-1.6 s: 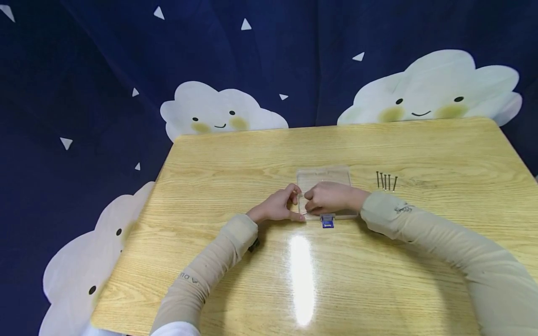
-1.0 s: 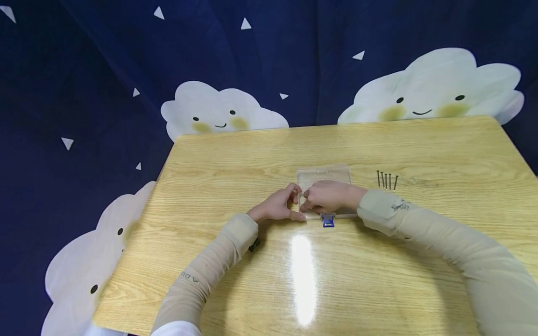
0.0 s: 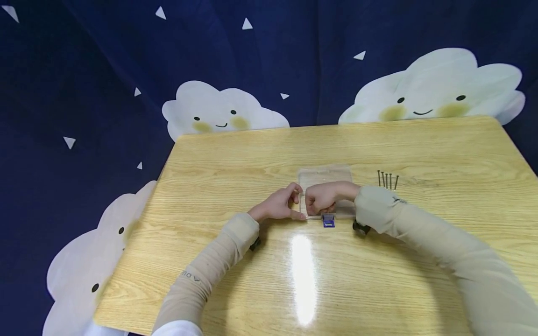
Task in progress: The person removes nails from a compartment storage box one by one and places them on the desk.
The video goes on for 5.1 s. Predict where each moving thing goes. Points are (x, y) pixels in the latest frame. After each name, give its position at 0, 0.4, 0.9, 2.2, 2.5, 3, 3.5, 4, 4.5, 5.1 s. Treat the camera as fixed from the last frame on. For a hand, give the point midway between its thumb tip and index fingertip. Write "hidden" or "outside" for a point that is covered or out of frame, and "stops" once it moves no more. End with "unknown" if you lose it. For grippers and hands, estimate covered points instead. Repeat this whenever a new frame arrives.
long dark nail: hidden hidden (307, 203) (410, 214) (404, 213) stops
right hand: (318, 213) (315, 213) (311, 206) (414, 208) (406, 198) (359, 193) (340, 201) (323, 205) (324, 205) (335, 197)

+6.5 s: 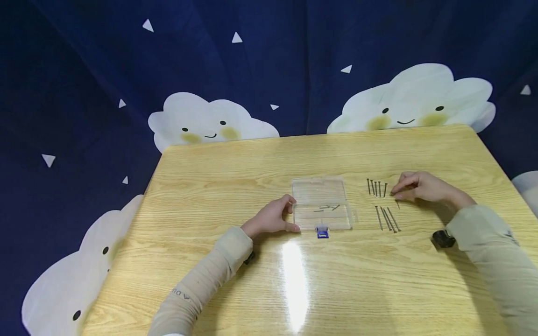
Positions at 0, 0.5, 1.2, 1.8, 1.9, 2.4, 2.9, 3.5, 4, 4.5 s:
right hand: (395, 194) (354, 195) (323, 211) (320, 212) (322, 211) (322, 211) (323, 211) (331, 210) stops

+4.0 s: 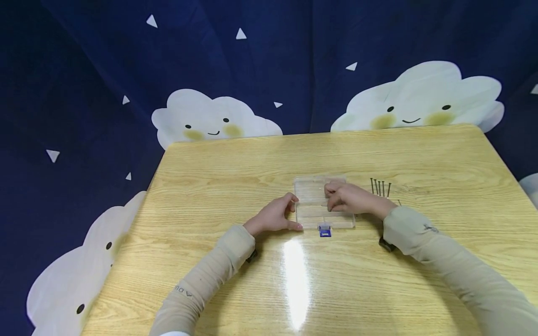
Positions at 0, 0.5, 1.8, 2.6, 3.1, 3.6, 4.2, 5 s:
small thin nail: hidden (328, 211) (334, 208) (405, 202) stops
right hand: (331, 212) (331, 212) (341, 204) (406, 198) (413, 204) (385, 197) (345, 206) (339, 206)

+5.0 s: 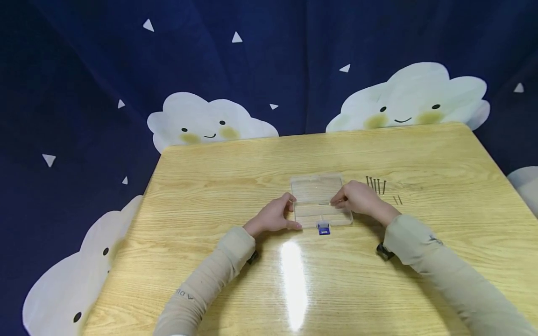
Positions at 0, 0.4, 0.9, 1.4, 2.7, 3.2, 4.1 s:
small thin nail: (332, 205) (327, 205) (327, 205) (327, 207) (392, 197) (403, 198) hidden
right hand: (336, 205) (332, 207) (331, 207) (330, 207) (395, 193) (404, 194) (358, 198)

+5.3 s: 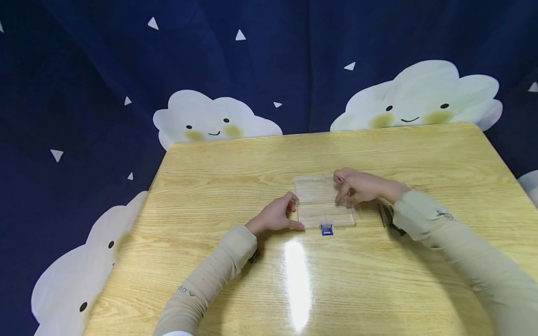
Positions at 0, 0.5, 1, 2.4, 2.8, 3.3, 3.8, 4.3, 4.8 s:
small thin nail: hidden hidden hidden (342, 207) (341, 206) (349, 195) (391, 192) (407, 199) (405, 202)
right hand: (342, 204) (344, 209) (345, 207) (345, 205) (346, 206) (355, 192) (398, 190) (416, 197) (410, 191)

